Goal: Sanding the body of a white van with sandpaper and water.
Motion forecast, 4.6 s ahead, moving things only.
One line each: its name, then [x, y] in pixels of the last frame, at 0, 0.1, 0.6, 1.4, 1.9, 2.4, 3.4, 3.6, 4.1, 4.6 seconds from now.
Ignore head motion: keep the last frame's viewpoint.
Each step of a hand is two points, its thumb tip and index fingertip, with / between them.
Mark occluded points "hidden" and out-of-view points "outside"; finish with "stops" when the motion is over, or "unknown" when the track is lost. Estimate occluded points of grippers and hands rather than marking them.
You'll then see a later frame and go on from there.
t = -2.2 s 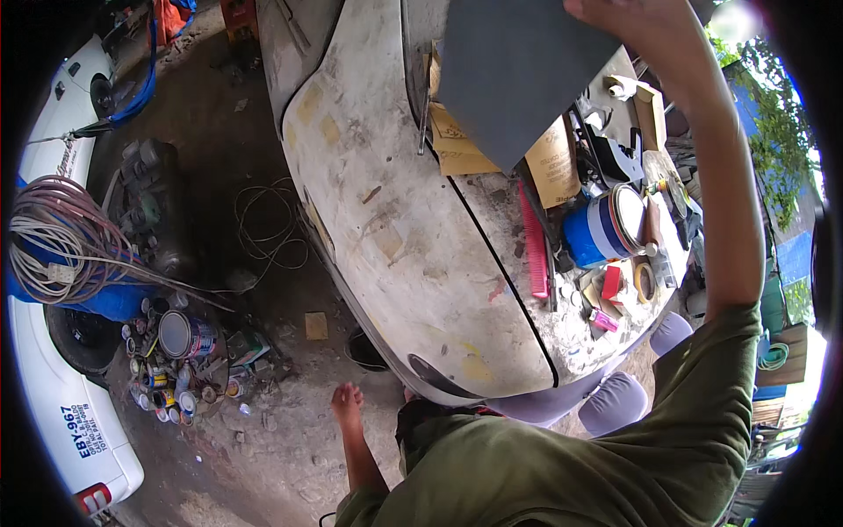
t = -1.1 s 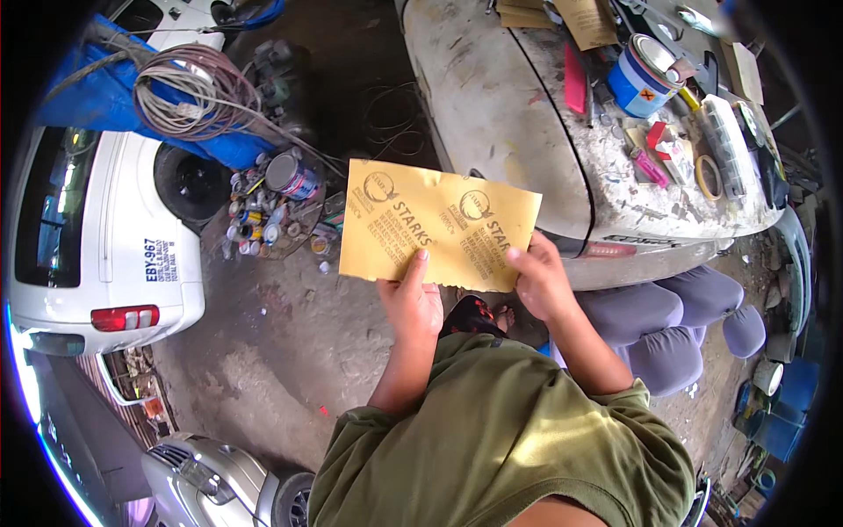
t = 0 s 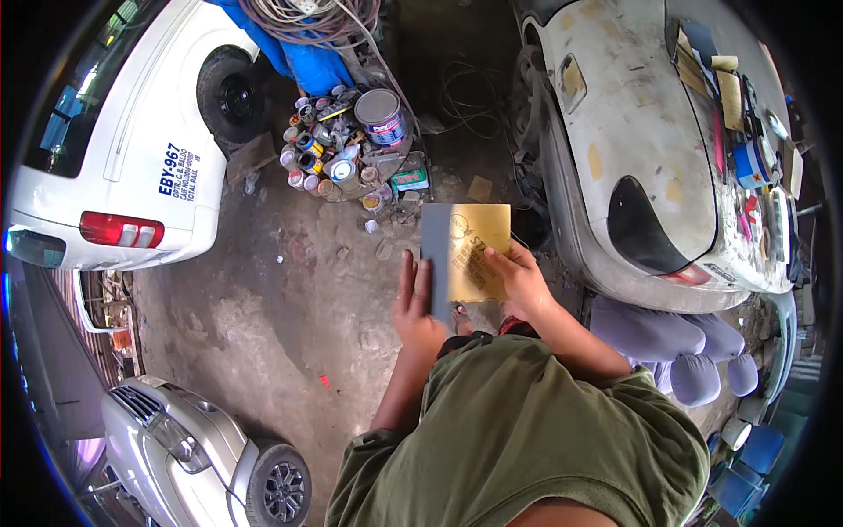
grey sandpaper sheet with yellow backing: [466, 254] [456, 250] [474, 235] [364, 282] [260, 293] [219, 238] [215, 98] [231, 72] [268, 2] outside
left hand: [428, 291]/[427, 260] [433, 294]/[443, 256] [467, 291]/[471, 248] [322, 283]/[332, 282] [235, 297]/[238, 300] [200, 244]/[204, 243] [205, 105]/[206, 110] [220, 85]/[221, 88] [255, 15]/[254, 17] outside
right hand: [490, 245]/[475, 242] [491, 238]/[471, 238] [487, 243]/[474, 233] [370, 279]/[366, 275] [268, 290]/[269, 289] [222, 235]/[225, 235] [216, 98]/[219, 97] [231, 71]/[234, 69] outside/[269, 0] outside

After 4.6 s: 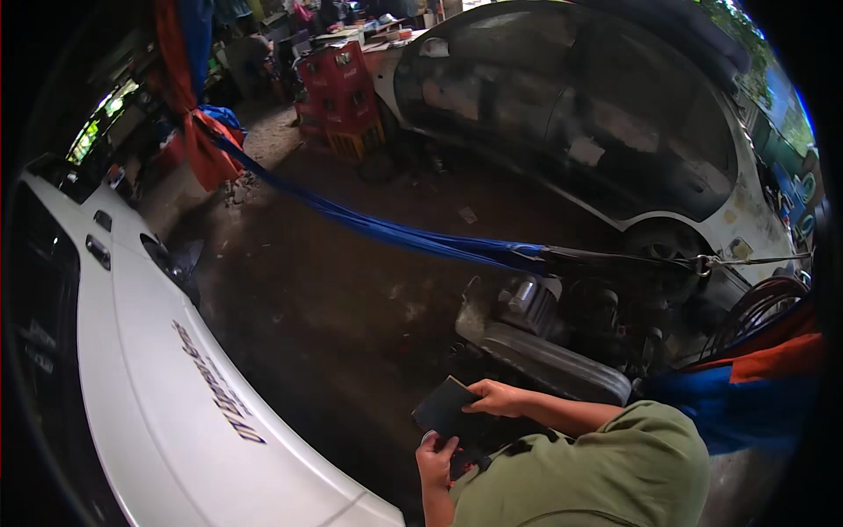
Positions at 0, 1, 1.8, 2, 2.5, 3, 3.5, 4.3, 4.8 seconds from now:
grey sandpaper sheet with yellow backing: [448, 411] [281, 238] [224, 177] [215, 167] [208, 151] [196, 141] [188, 137] [187, 145] [188, 148]
left hand: [453, 437]/[450, 434] [262, 244]/[264, 245] [211, 181]/[212, 182] [205, 175]/[205, 177] [199, 156]/[196, 158] [193, 149]/[192, 150] [182, 139]/[182, 142] [180, 145]/[179, 151] [179, 153]/[180, 157]
right hand: [464, 412]/[456, 408] [282, 232]/[281, 238] [226, 171]/[231, 170] [218, 160]/[221, 161] [212, 147]/[213, 150] [196, 138]/[193, 135] [183, 138]/[186, 139] stops

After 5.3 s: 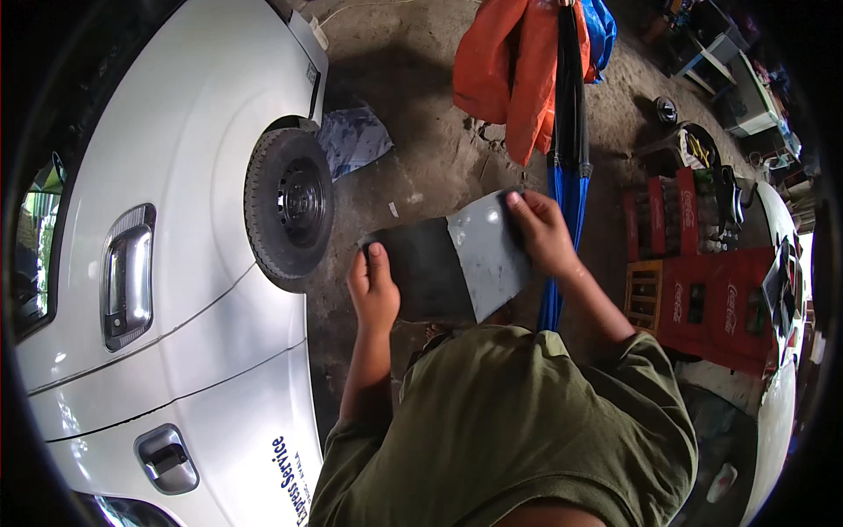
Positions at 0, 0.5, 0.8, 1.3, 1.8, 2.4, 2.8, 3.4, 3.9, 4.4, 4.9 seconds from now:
grey sandpaper sheet with yellow backing: [454, 263] [474, 203] [455, 160] [378, 83] [366, 28] outside outside outside outside stops
left hand: [377, 244]/[385, 246] [425, 181]/[425, 183] [420, 137]/[410, 127] [358, 74]/[350, 71] [358, 26]/[354, 25] outside outside outside outside stops
right hand: [508, 201]/[504, 212] [508, 155]/[514, 169] [476, 129]/[478, 140] [393, 67]/[398, 74] [379, 29]/[387, 19] outside outside outside outside outside outside

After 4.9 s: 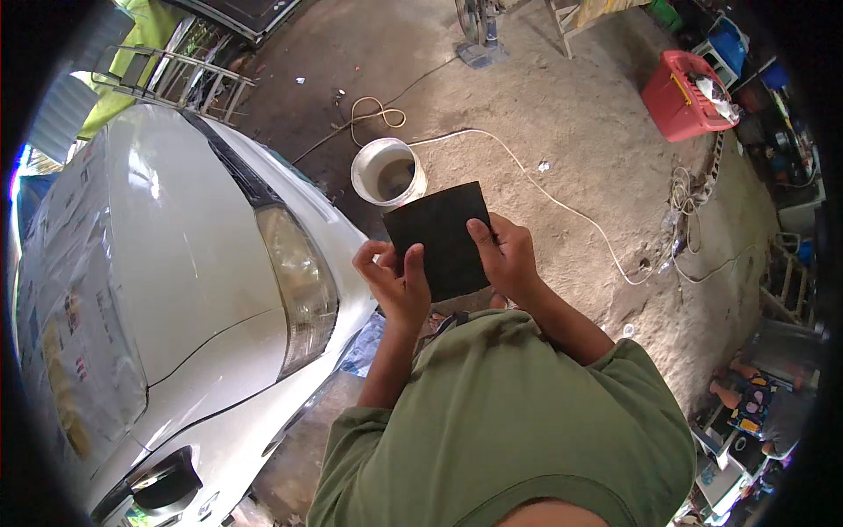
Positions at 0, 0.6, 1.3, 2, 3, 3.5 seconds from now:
grey sandpaper sheet with yellow backing: [441, 242] [436, 229] [443, 237] [445, 225] [479, 249] [478, 193]
left hand: [407, 248]/[395, 239] [433, 264]/[411, 216] [426, 232]/[423, 218] [435, 217]/[426, 213] [468, 239]/[466, 234] [457, 193]/[456, 197]
right hand: [471, 223]/[478, 241] [464, 212]/[467, 220] [459, 217]/[460, 211] [462, 204]/[460, 206] [487, 222]/[495, 219] [483, 166]/[491, 171]

